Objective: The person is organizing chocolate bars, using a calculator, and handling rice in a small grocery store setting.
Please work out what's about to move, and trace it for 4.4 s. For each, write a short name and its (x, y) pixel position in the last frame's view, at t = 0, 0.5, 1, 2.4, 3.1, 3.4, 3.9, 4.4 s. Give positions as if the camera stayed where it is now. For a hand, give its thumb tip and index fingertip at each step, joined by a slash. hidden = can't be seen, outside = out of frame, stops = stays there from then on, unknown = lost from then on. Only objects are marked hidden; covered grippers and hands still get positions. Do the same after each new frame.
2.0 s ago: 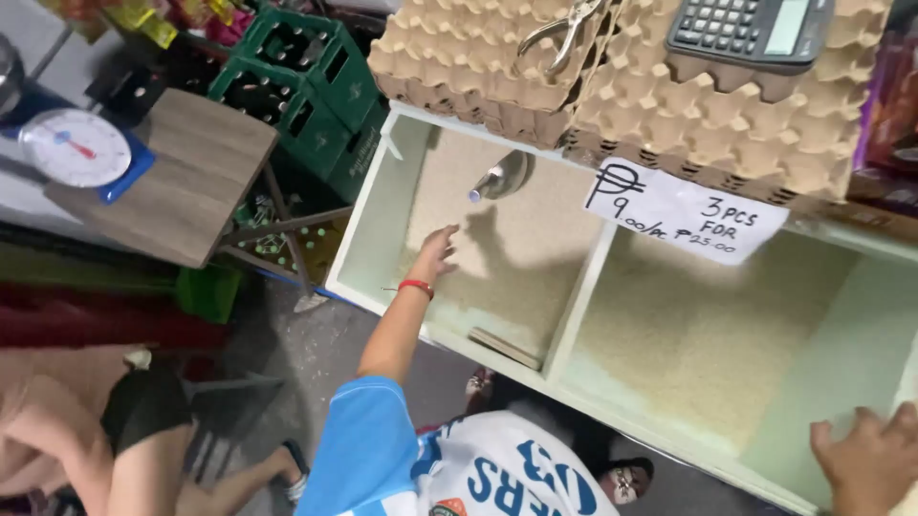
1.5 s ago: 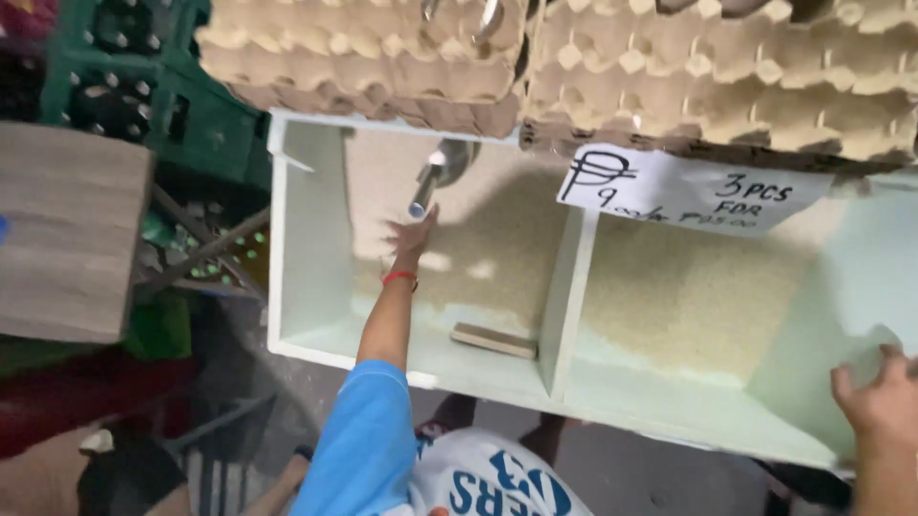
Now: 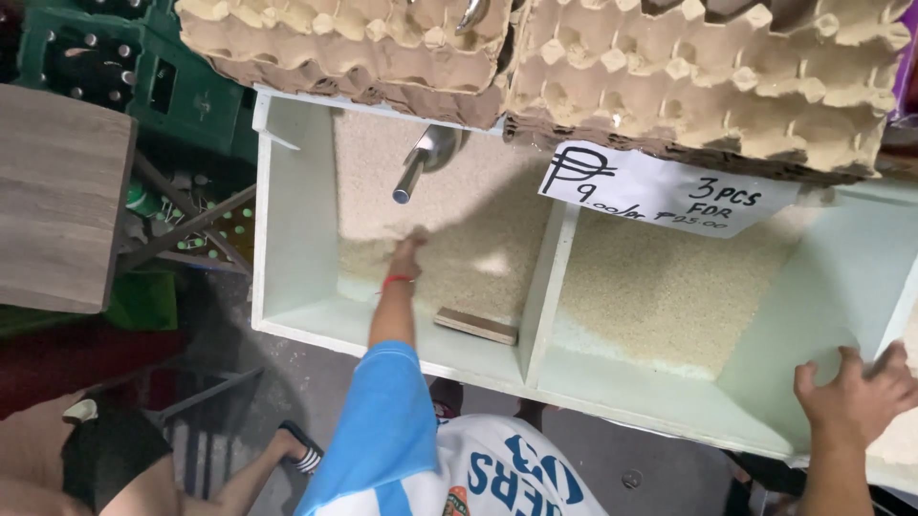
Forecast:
metal rice scoop: (427, 153) (427, 153) (427, 153) (373, 261) (403, 165) (361, 209) (450, 244) (454, 194)
left hand: (420, 262)/(422, 219) (502, 166)/(498, 127) (456, 203)/(447, 205) (379, 275)/(388, 280) (404, 205)/(396, 206) (384, 247)/(360, 253) (460, 267)/(464, 264) (468, 222)/(456, 232)
right hand: (814, 360)/(846, 342) (813, 358)/(844, 340) (807, 354)/(836, 336) (807, 344)/(839, 326) (801, 344)/(835, 328) stops

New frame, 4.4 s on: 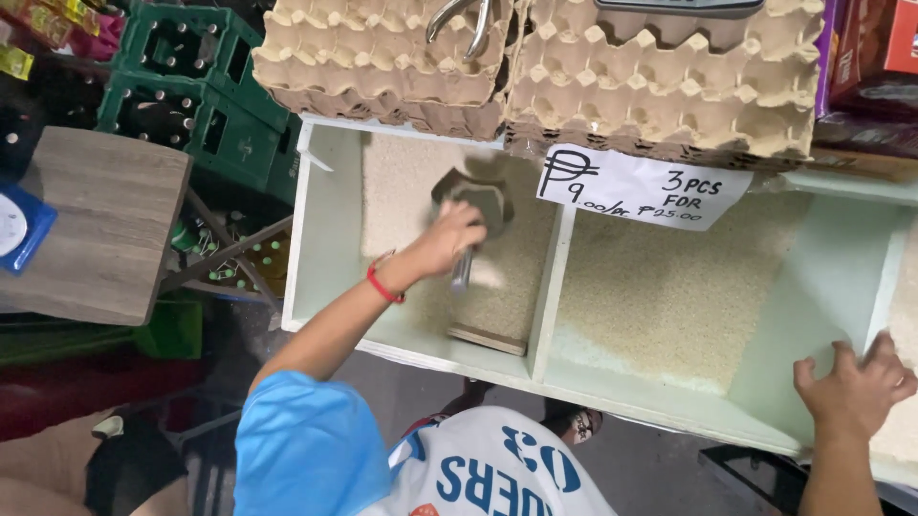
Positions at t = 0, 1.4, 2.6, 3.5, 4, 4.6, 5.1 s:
metal rice scoop: (470, 215) (397, 187) (389, 248) (416, 231) (450, 179) (392, 254) (390, 311)
left hand: (483, 241)/(472, 249) (391, 181)/(386, 182) (345, 213)/(344, 219) (413, 200)/(403, 216) (455, 159)/(449, 181) (395, 270)/(405, 269) (340, 328)/(362, 311)

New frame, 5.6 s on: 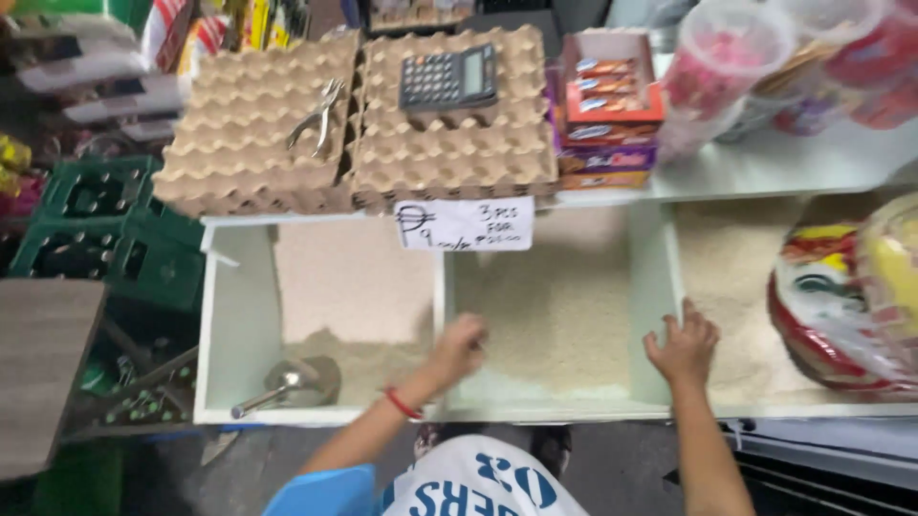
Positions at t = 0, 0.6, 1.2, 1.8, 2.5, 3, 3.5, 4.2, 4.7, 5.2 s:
open red box of chocolate bars: (610, 86) (610, 86) (588, 78) (588, 81) outside (535, 81) (525, 137) (446, 197) (435, 209) (428, 202)
brown wrapped chocolate bar: (605, 67) (605, 67) (605, 67) (605, 67) outside (476, 133) stops
left hand: (473, 348)/(478, 335) (573, 282)/(570, 222) (602, 136)/(612, 118) (594, 145)/(614, 126) (573, 78)/(563, 77) (541, 137)/(534, 128) (529, 195)/(540, 183) (437, 255)/(440, 253) (405, 286)/(406, 282) (410, 285)/(418, 276)
right hand: (653, 330)/(664, 314) (638, 315)/(646, 300) (641, 316)/(649, 300) (642, 315)/(650, 299) (643, 318)/(652, 302) (646, 317)/(654, 302) (641, 320)/(649, 302) (510, 259)/(515, 244) (436, 268)/(440, 241) (439, 253)/(418, 225)

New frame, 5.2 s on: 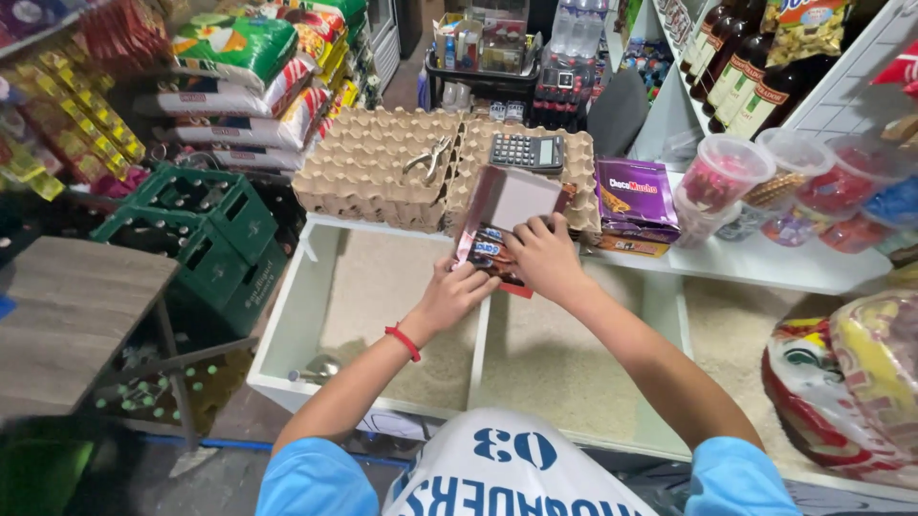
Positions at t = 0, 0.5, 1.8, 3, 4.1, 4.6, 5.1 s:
open red box of chocolate bars: (511, 226) (513, 216) (491, 194) (528, 201) (571, 167) (584, 159) (584, 159)
brown wrapped chocolate bar: (568, 191) hidden (561, 182) (525, 170) (567, 155) (580, 144) (580, 144)
purple Choco Mucho box: (634, 198) (634, 198) (634, 198) (634, 198) (634, 198) (634, 198) (665, 186)
left hand: (490, 285)/(497, 280) (498, 278)/(508, 275) (491, 243)/(497, 243) (522, 246)/(527, 245) (562, 218)/(574, 197) (656, 243)/(667, 196) (683, 243)/(658, 203)
right hand: (514, 267)/(507, 237) (516, 195)/(514, 179) (566, 181)/(564, 167) (536, 190)/(528, 176) (687, 428)/(691, 418) (689, 336)/(704, 316) (689, 338)/(713, 316)

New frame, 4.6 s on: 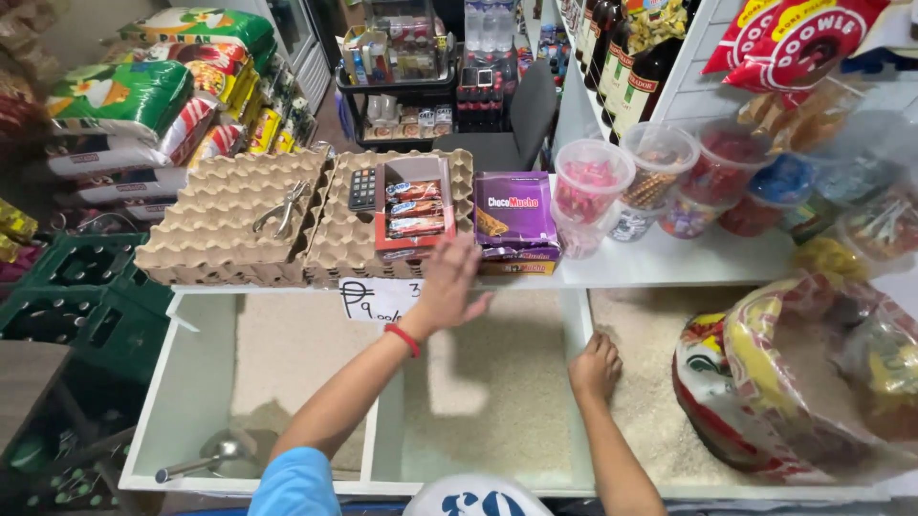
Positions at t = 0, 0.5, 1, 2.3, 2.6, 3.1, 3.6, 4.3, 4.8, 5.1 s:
left hand: (494, 286)/(480, 243) (549, 268)/(520, 227) (520, 252)/(526, 234) (608, 220)/(575, 183) (623, 217)/(568, 168) (592, 215)/(556, 164) (507, 257)/(520, 240) (517, 312)/(524, 270) (507, 299)/(500, 262) (413, 252)/(396, 229)

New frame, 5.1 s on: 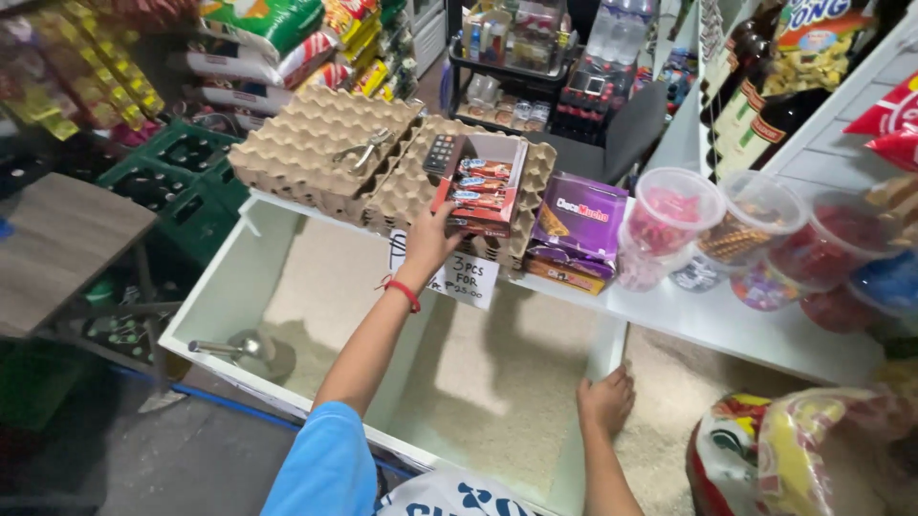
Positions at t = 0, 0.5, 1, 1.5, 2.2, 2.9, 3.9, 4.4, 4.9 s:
open red box of chocolate bars: (482, 183) (566, 197) (586, 212) stops
brown wrapped chocolate bar: (486, 168) (570, 187) (591, 198) (589, 200) (589, 200) (589, 200) (589, 200) hidden hidden
white paper price sign: (446, 269) (446, 269) (446, 269) (446, 269) (446, 269) (446, 269) (446, 269) (430, 283) (420, 272)
left hand: (465, 232)/(457, 205) (538, 228)/(534, 208) (562, 245)/(556, 229) (536, 245)/(539, 219) (311, 411)/(311, 392) (358, 379)/(360, 361) (371, 403)/(360, 387) unknown
right hand: (587, 378)/(624, 364) (590, 381)/(626, 366) (587, 380)/(623, 366) (594, 383)/(615, 370) (652, 418)/(656, 404) (683, 472)/(683, 467) (542, 345)/(563, 333) (475, 306)/(487, 309) (475, 306)/(484, 311)

